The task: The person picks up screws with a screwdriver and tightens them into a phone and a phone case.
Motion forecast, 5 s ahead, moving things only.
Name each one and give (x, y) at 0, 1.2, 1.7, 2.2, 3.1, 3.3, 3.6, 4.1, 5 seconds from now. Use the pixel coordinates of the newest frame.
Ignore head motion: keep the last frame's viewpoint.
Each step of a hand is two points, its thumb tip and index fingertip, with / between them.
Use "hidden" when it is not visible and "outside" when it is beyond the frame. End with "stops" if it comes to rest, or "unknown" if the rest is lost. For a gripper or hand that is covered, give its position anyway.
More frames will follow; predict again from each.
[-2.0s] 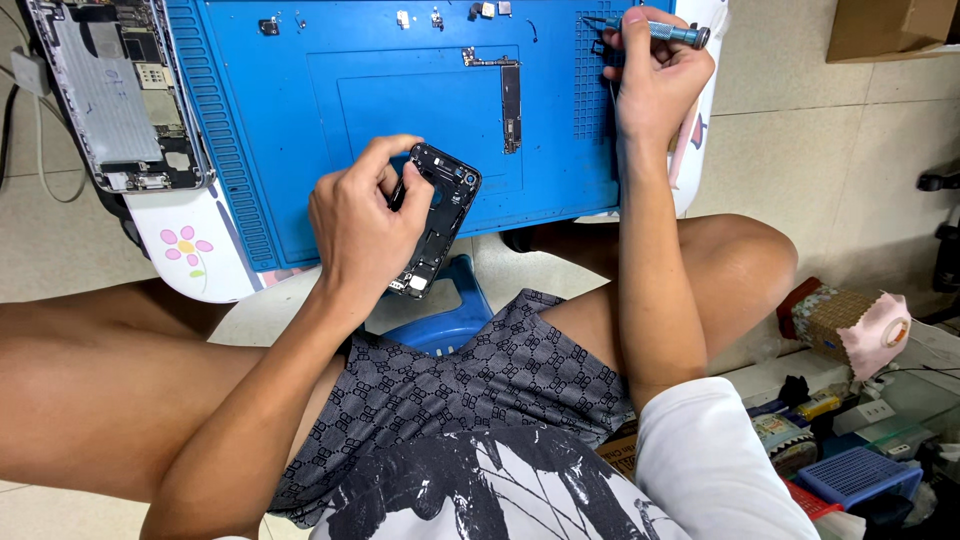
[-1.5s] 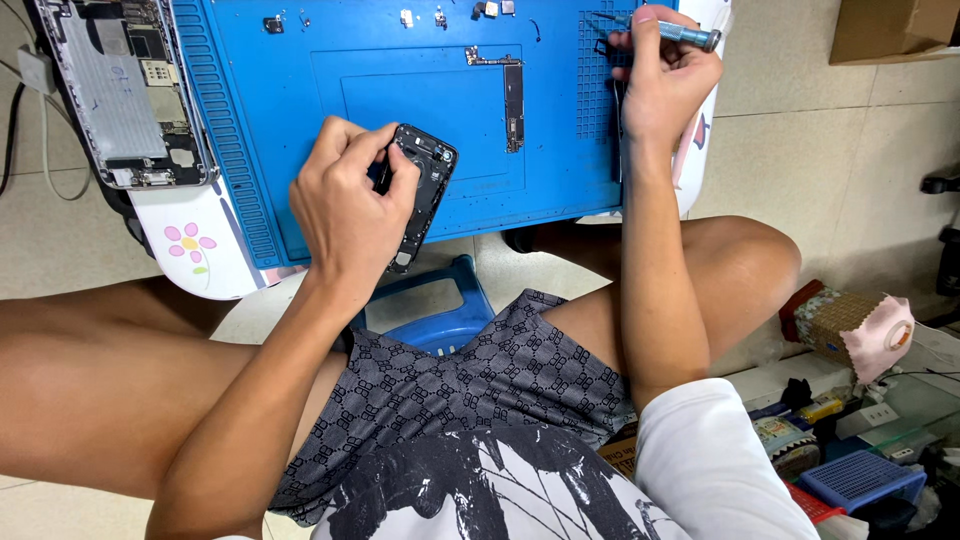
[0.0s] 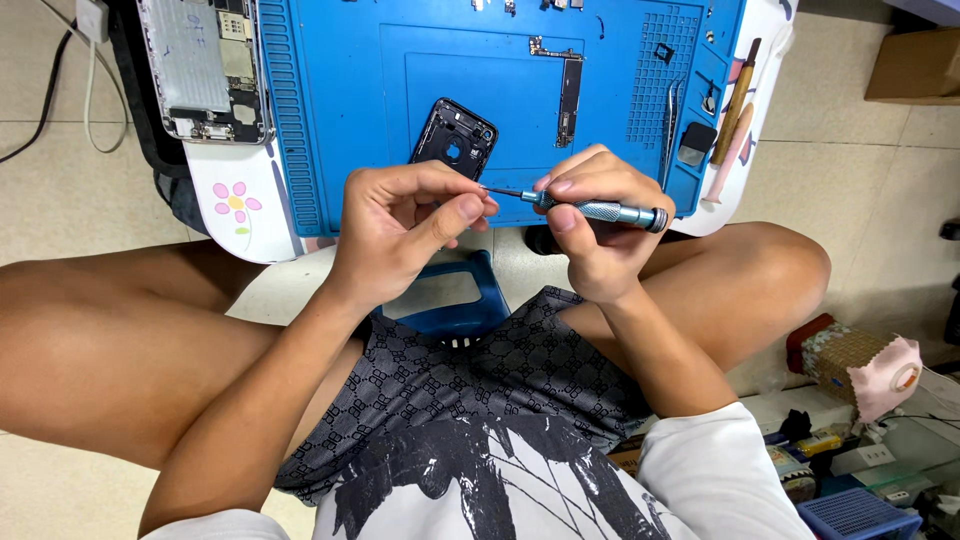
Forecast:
black phone housing: (447, 153) (447, 153) (447, 153) (447, 153) (447, 153) (447, 153) (454, 175) stops
blue precision screwdriver: (588, 208) (595, 227) (591, 232) (565, 246) (579, 240) (598, 211) (543, 156) (508, 142) (508, 144)
left hand: (483, 204)/(490, 195) (482, 212)/(487, 208) (484, 218)/(486, 215) (477, 220)/(478, 221) (480, 215)/(470, 199) (440, 150)/(440, 146) (433, 132)/(416, 110) (429, 114)/(431, 118) (430, 114)/(427, 128)
right hand: (551, 207)/(552, 198) (555, 228)/(558, 218) (546, 237)/(556, 223) (546, 251)/(552, 229) (551, 241)/(559, 228) (572, 204)/(586, 192) (531, 153)/(535, 147) (500, 137)/(503, 133) (497, 140)/(497, 137)

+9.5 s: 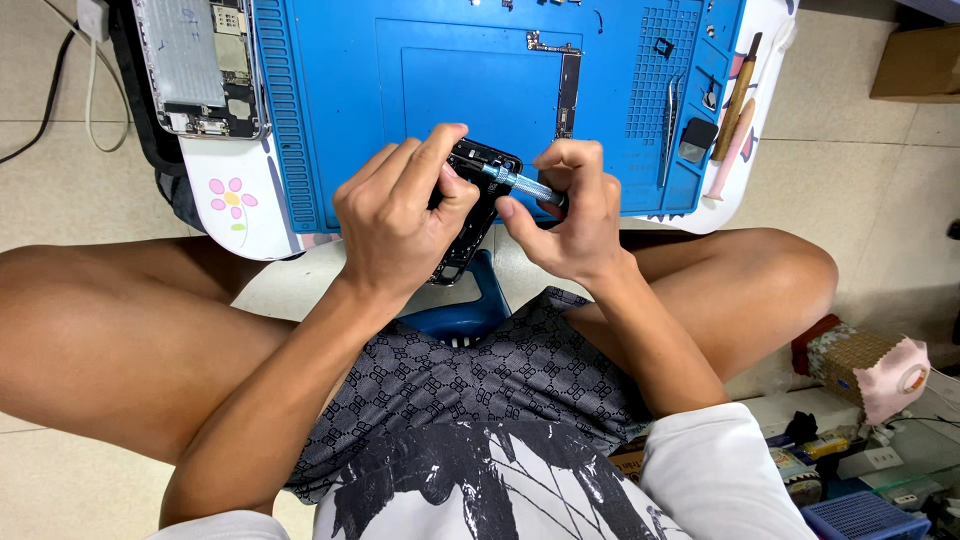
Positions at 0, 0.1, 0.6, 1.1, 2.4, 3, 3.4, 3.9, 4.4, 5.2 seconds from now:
black phone housing: (473, 210) (473, 213) (471, 215) (475, 214) (477, 211) (478, 209) (478, 201) (462, 189) (475, 213) (484, 216)
blue precision screwdriver: (521, 183) (523, 186) (519, 187) (511, 183) (514, 182) (532, 190) (539, 178) (556, 160) (564, 177) (577, 191)
left hand: (439, 163)/(465, 128) (440, 167)/(465, 132) (440, 169)/(464, 137) (443, 170)/(469, 135) (451, 163)/(478, 136) (450, 164)/(486, 140) (456, 159)/(489, 126) (442, 147)/(470, 101) (484, 209)/(472, 178) (472, 207)/(488, 222)
right hand: (507, 193)/(540, 171) (515, 191)/(537, 183) (518, 189)/(521, 189) (529, 177)/(530, 197) (530, 175)/(538, 205) (524, 197)/(534, 184) (536, 184)/(543, 161) (578, 147)/(549, 179) (518, 196)/(520, 188) (517, 203)/(526, 202)

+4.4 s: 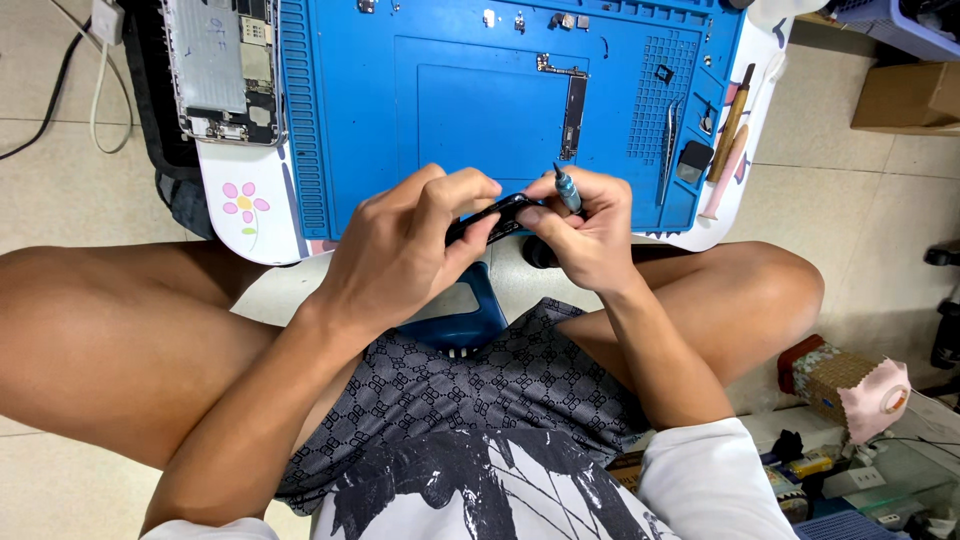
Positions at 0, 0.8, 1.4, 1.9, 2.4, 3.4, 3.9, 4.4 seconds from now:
black phone housing: (483, 222) (494, 225) (502, 208) (513, 189) (491, 184) (466, 164) stops
blue precision screwdriver: (569, 191) (582, 204) (565, 186) (569, 142) (708, 48) (637, 99) (549, 153) (550, 162)
left hand: (493, 218)/(484, 188) (486, 215)/(500, 230) (492, 183)/(506, 192) (504, 149)/(510, 145) (474, 141)/(478, 122) (442, 128)/(435, 98) (482, 138)/(488, 121) (485, 146)/(488, 135)
right hand: (523, 207)/(525, 200) (523, 214)/(532, 213) (516, 201)/(526, 192) (528, 163)/(530, 154) (719, 60)/(692, 79) (627, 97)/(618, 89) (541, 151)/(533, 139) (541, 161)/(534, 154)

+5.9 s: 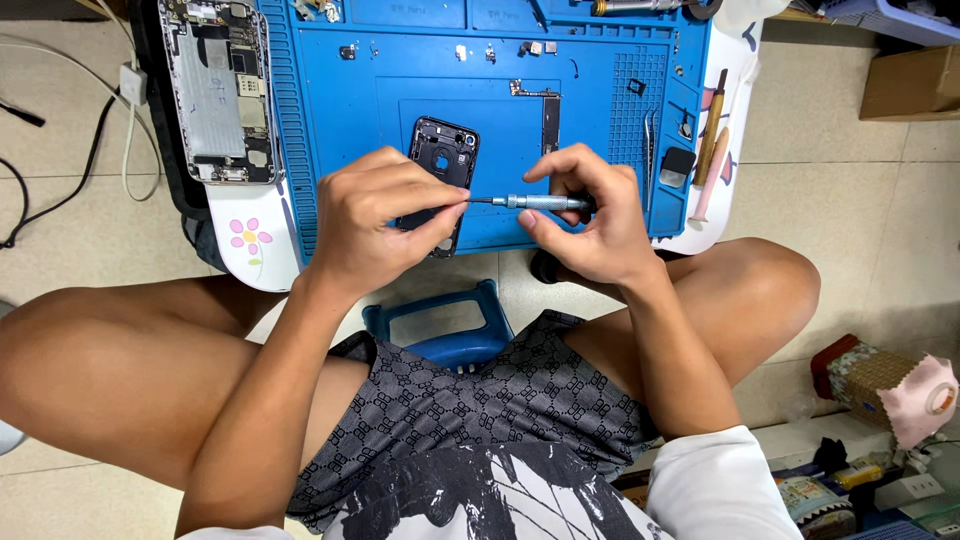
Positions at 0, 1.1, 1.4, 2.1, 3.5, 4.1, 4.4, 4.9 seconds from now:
black phone housing: (437, 180) (438, 187) (437, 189) (458, 206) (472, 242) (471, 239) (463, 236) (462, 238)
blue precision screwdriver: (537, 202) (550, 175) (542, 177) (557, 190) (524, 236) (525, 222) (515, 224) (517, 218)
left hand: (452, 193)/(467, 199) (409, 164)/(403, 157) (410, 167)/(402, 162) (427, 169)/(431, 144) (440, 209)/(448, 185) stops
right hand: (524, 212)/(526, 177) (534, 175)/(542, 163) (525, 178)/(534, 166) (546, 195)/(560, 179) (517, 233)/(523, 228) (519, 228)/(532, 211) (521, 234)/(536, 223) (522, 219)/(536, 227)

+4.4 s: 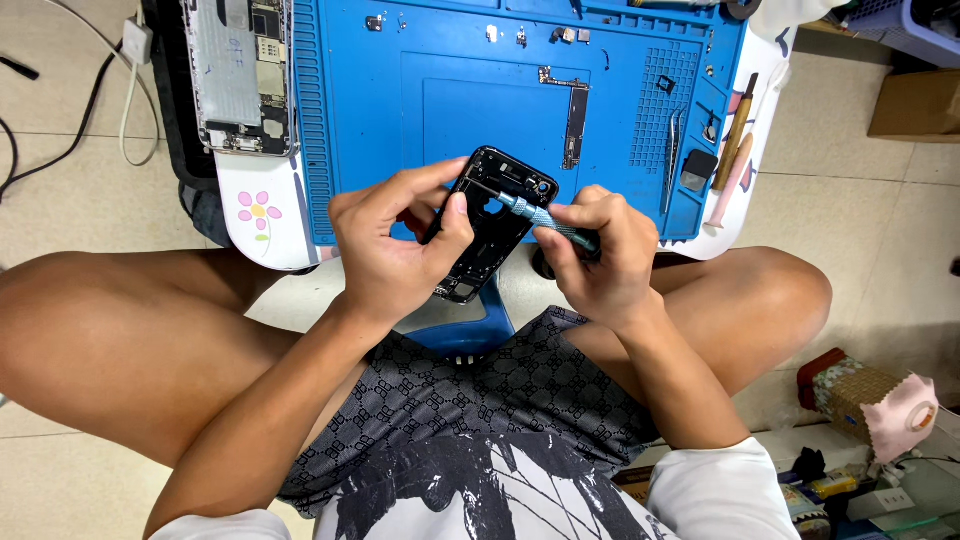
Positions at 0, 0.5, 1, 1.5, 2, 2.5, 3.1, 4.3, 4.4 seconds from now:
black phone housing: (487, 225) (486, 226) (494, 227) (500, 224) (502, 225) (509, 234) (511, 232) (469, 173) (468, 172)
blue precision screwdriver: (537, 216) (538, 210) (536, 207) (542, 204) (539, 209) (545, 215) (555, 212) (693, 112) (693, 112)
left hand: (454, 193)/(464, 163) (459, 198)/(468, 168) (471, 202)/(476, 175) (475, 196)/(483, 169) (479, 196)/(485, 170) (484, 209)/(497, 183) (488, 209)/(498, 179) (441, 153)/(447, 123) (440, 150)/(447, 119)
right hand: (544, 227)/(558, 217) (545, 212)/(557, 220) (551, 200)/(556, 228) (560, 188)/(567, 225) (542, 201)/(552, 241) (554, 206)/(554, 237) (548, 205)/(562, 229) (685, 96)/(695, 111) (683, 96)/(693, 109)

